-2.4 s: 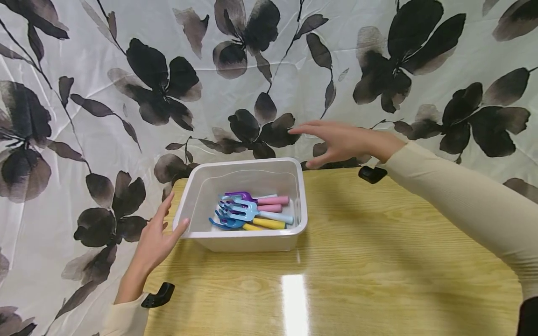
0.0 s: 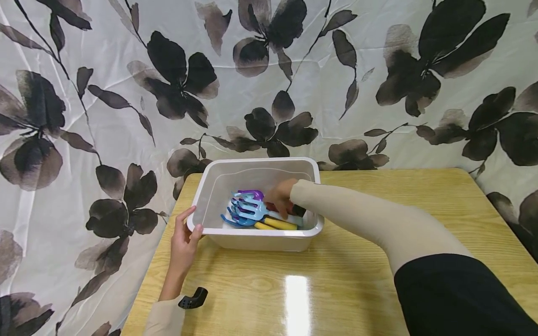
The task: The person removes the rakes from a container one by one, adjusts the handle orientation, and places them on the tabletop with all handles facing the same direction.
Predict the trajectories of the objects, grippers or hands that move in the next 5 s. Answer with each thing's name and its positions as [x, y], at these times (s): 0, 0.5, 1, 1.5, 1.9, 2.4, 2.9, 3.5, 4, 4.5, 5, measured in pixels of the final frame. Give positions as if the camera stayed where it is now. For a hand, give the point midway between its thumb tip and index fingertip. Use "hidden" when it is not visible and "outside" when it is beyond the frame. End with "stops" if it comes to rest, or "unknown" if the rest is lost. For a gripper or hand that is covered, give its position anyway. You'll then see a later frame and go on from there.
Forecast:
light blue hand rake: [267, 212] [265, 213] [268, 210] [267, 198] [280, 186] [325, 150] [385, 148] [420, 170] [419, 185] [424, 186] [424, 187]
right hand: [286, 215] [280, 217] [283, 213] [281, 202] [292, 192] [335, 160] [393, 157] [427, 178] [426, 190] stops

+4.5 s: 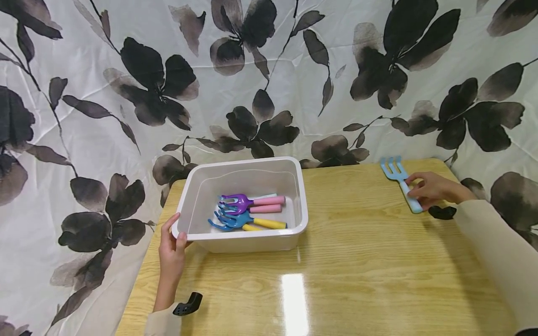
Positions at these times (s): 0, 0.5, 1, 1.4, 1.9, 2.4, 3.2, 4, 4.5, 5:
right hand: [413, 190] [412, 190] [409, 172] [381, 151] [344, 138] [303, 143] [254, 178] [253, 203] [263, 202] [267, 202]

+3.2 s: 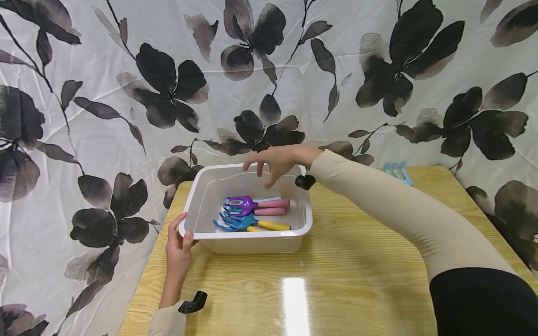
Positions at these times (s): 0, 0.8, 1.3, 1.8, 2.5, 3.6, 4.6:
purple rake with pink handle: [257, 204] [257, 204] [257, 205] [259, 205] [259, 208] [250, 185] [289, 151]
right hand: [261, 181] [258, 205] [268, 204] [271, 205] [268, 210] [262, 188] [300, 155]

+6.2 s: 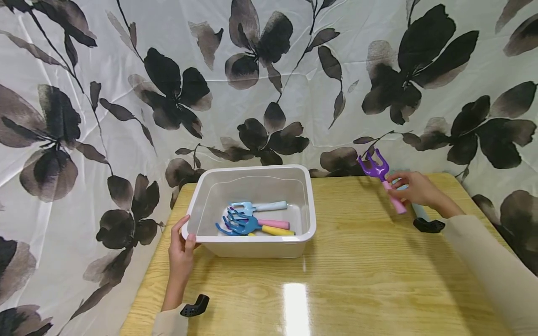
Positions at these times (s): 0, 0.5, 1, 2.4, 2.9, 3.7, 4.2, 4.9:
purple rake with pink handle: [384, 182] [390, 200] [391, 202] [385, 200] stops
right hand: [394, 187] [398, 199] [400, 202] [392, 181] [354, 164] [285, 175] [264, 200] [269, 227]

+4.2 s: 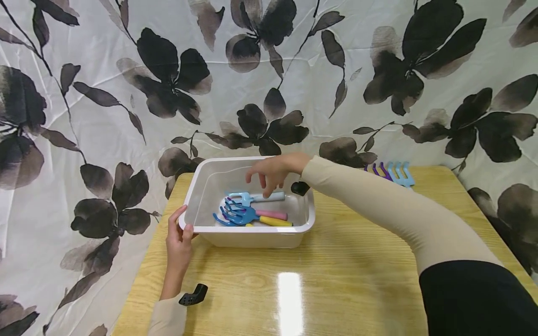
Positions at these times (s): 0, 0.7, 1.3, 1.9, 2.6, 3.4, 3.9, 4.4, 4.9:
blue rake with yellow handle: [258, 218] [258, 218] [259, 220] [257, 218] [253, 201] [260, 167] [286, 148] [323, 143] [348, 155]
right hand: [262, 191] [266, 219] [273, 227] [269, 224] [265, 204] [274, 174] [300, 156] [334, 151] [358, 162]

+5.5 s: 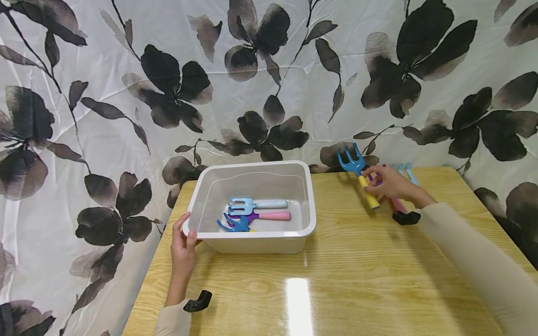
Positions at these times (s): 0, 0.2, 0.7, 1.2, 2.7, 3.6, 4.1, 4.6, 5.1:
blue rake with yellow handle: [361, 177] [365, 179] [368, 188] [367, 194] [364, 187] stops
right hand: [371, 185] [372, 188] [374, 196] [376, 201] [365, 161] [322, 143] [286, 158] [259, 185] [257, 203]

